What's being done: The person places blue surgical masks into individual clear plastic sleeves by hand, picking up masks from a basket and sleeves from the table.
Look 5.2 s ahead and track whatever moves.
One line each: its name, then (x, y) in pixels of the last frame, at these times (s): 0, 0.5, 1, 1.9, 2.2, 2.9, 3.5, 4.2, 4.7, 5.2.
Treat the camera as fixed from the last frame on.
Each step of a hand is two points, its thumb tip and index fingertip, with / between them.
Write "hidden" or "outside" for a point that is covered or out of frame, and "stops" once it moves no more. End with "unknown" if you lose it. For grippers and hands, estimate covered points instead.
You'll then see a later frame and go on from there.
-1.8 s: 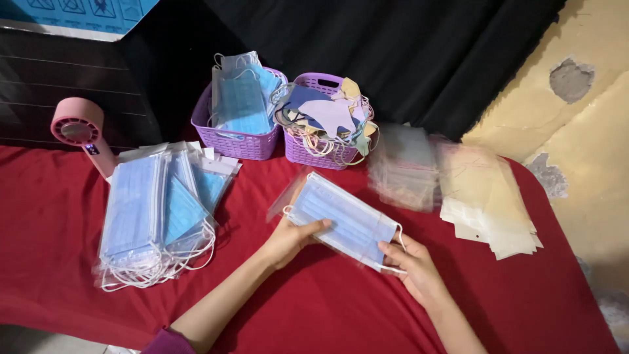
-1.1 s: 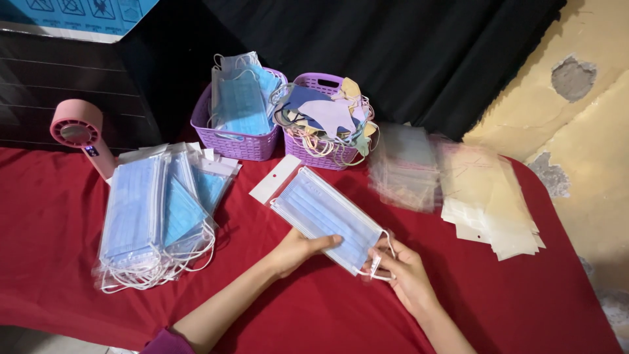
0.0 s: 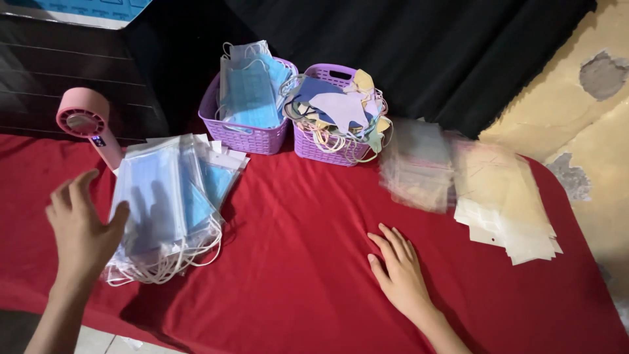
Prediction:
bright blue surgical mask: (250, 95) (250, 95) (257, 95) (302, 163) (315, 225) (309, 248) (309, 248) (320, 247) (342, 251) (352, 256)
clear plastic sleeve with white header: hidden hidden hidden (507, 208) (513, 204) (357, 254) (320, 205) (304, 187) stops
left hand: (124, 208)/(96, 173) (223, 115)/(214, 120) (236, 117)/(226, 104) (290, 175)/(281, 180) (291, 224)/(285, 218) (317, 187)/(332, 242) (326, 198)/(336, 188) (312, 193)/(300, 164) (309, 185)/(298, 163) (312, 187)/(302, 161)
right hand: (372, 258)/(370, 235) (373, 258)/(370, 237) (375, 255)/(375, 234) (492, 234)/(498, 225) (507, 228)/(507, 224) (360, 284)/(350, 291) (366, 259)/(359, 248) (337, 289)/(336, 278) (372, 257)/(364, 235) (374, 254)/(374, 250)

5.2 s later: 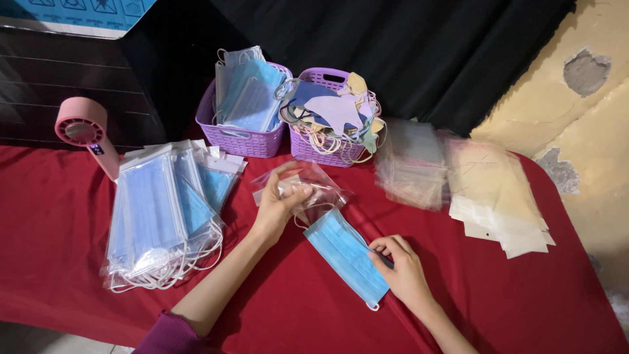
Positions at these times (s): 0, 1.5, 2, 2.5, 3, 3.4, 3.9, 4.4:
bright blue surgical mask: (350, 257) (374, 256) (372, 253) (373, 252) (378, 248) (369, 248) (363, 230) (364, 230)
clear plastic sleeve with white header: (302, 190) (315, 203) (314, 203) (325, 201) (330, 206) (336, 216) (334, 205) (335, 204)
left hand: (309, 191)/(298, 166) (323, 208)/(319, 176) (326, 210)/(320, 176) (330, 221)/(322, 173) (336, 227)/(325, 174) (342, 238)/(338, 184) (333, 218)/(316, 165) (330, 213)/(320, 168)
right hand: (372, 254)/(372, 250) (390, 242)/(385, 237) (392, 241)/(386, 237) (392, 240)/(387, 236) (398, 237)/(393, 234) (390, 240)/(385, 235) (387, 246)/(384, 238) (388, 245)/(385, 240)

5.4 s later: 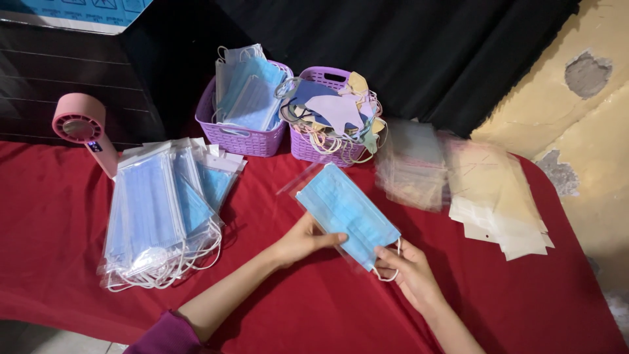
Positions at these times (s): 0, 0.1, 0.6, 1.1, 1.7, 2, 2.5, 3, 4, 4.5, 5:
bright blue surgical mask: (348, 215) (347, 215) (345, 215) (350, 220) (351, 222) (351, 223) (336, 205) (183, 198) stops
clear plastic sleeve with white header: (338, 208) (338, 209) (337, 207) (342, 213) (343, 214) (345, 216) (332, 201) (184, 192) stops
pale blue surgical mask: (252, 102) (252, 102) (252, 102) (252, 102) (252, 102) (252, 102) (252, 102) (252, 102) (259, 101) (286, 88) (326, 218)
left hand: (345, 237)/(346, 213) (350, 245)/(350, 230) (337, 218)/(342, 212) (346, 234)/(352, 218) (348, 241)/(354, 219) (351, 247)/(357, 228) (329, 212)/(314, 179) (150, 190)/(122, 155) (241, 121)/(228, 108) (250, 110)/(246, 105) (298, 220)/(296, 201)
right hand: (377, 249)/(377, 243) (376, 250)/(383, 250) (376, 249)/(373, 243) (375, 250)/(378, 251) (376, 248)/(371, 237) (377, 248)/(373, 247) (378, 247)/(372, 245) (375, 248)/(367, 242) (363, 260)/(359, 238) (365, 256)/(363, 236) (495, 229)/(509, 220)

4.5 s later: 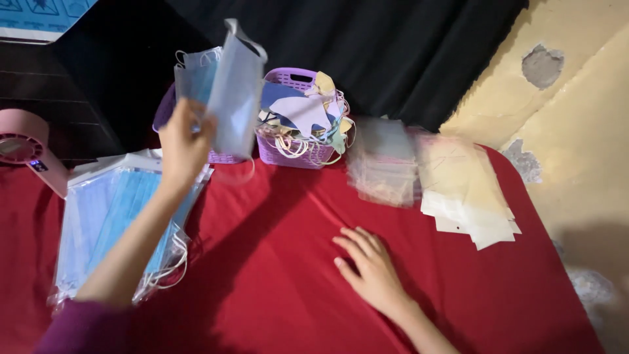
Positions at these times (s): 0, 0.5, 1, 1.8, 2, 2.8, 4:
pale blue surgical mask: (236, 96) (285, 231) (285, 231) (285, 231) (285, 231) (285, 231) (329, 267)
clear plastic sleeve with white header: hidden (465, 190) (440, 195) (356, 273) (377, 258) (311, 202) (272, 193)
left hand: (209, 118)/(204, 114) (268, 229)/(265, 209) (337, 233)/(357, 250) (320, 230)/(350, 231) (339, 281)/(348, 228) (294, 204)/(289, 215) (274, 191)/(271, 197)
right hand: (338, 260)/(336, 240) (466, 222)/(479, 212) (411, 216)/(413, 206) (386, 258)/(391, 259) (404, 250)/(408, 236) (344, 255)/(343, 237) (362, 262)/(356, 244)

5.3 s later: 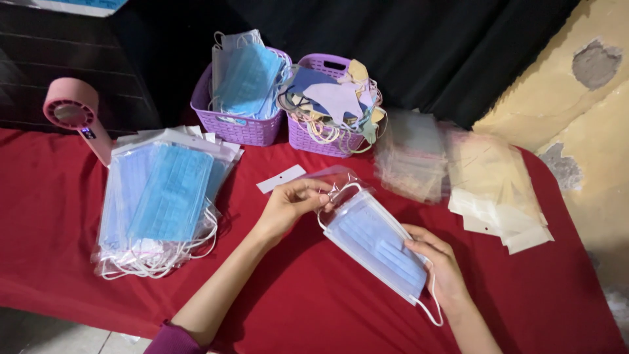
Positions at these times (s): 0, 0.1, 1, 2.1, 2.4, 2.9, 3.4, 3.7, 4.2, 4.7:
pale blue surgical mask: (377, 246) (380, 246) (388, 247) (387, 233) (373, 229) (362, 216) (356, 217) (357, 216) stops
clear plastic sleeve with white header: (322, 189) (322, 188) (326, 192) (341, 201) (352, 208) (345, 198) (346, 204) (350, 207) stops
left hand: (327, 200)/(331, 190) (326, 199)/(331, 190) (335, 208)/(343, 197) (346, 225)/(349, 209) (353, 225)/(356, 212) (347, 218)/(349, 212) (326, 200)/(327, 193) (336, 210)/(337, 201) (357, 235)/(348, 209) (360, 244)/(352, 212)
right hand: (407, 243)/(399, 227) (408, 244)/(401, 229) (416, 241)/(411, 230) (412, 238)/(407, 222) (400, 237)/(399, 224) (390, 246)/(384, 235) (387, 246)/(382, 242) (385, 247)/(383, 252) (387, 245)/(387, 242) (391, 245)/(400, 258)

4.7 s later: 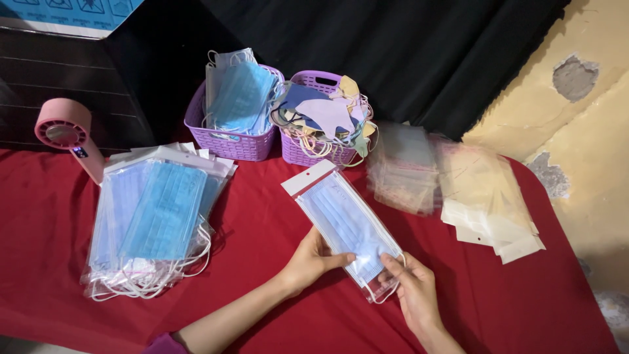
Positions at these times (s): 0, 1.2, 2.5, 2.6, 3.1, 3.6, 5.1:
pale blue surgical mask: (349, 227) (135, 204) stops
clear plastic sleeve with white header: (344, 222) (134, 199) stops
bright blue surgical mask: (242, 95) (243, 94) (252, 108) (280, 147) (318, 243) stops
clear plastic sleeve with white header: hidden hidden hidden hidden (490, 199) (443, 207) (366, 280)
left hand: (353, 258)/(344, 226) (215, 112)/(209, 110) (233, 136)/(230, 109) (258, 180)/(261, 141) (296, 267)/(303, 241) (363, 241)/(365, 214) (363, 262)/(373, 258)
right hand: (384, 259)/(393, 271) (383, 259)/(376, 253) (489, 230)/(504, 211) (490, 234)/(508, 207) (487, 236)/(494, 228) (438, 237)/(441, 231) (388, 258)/(401, 217)

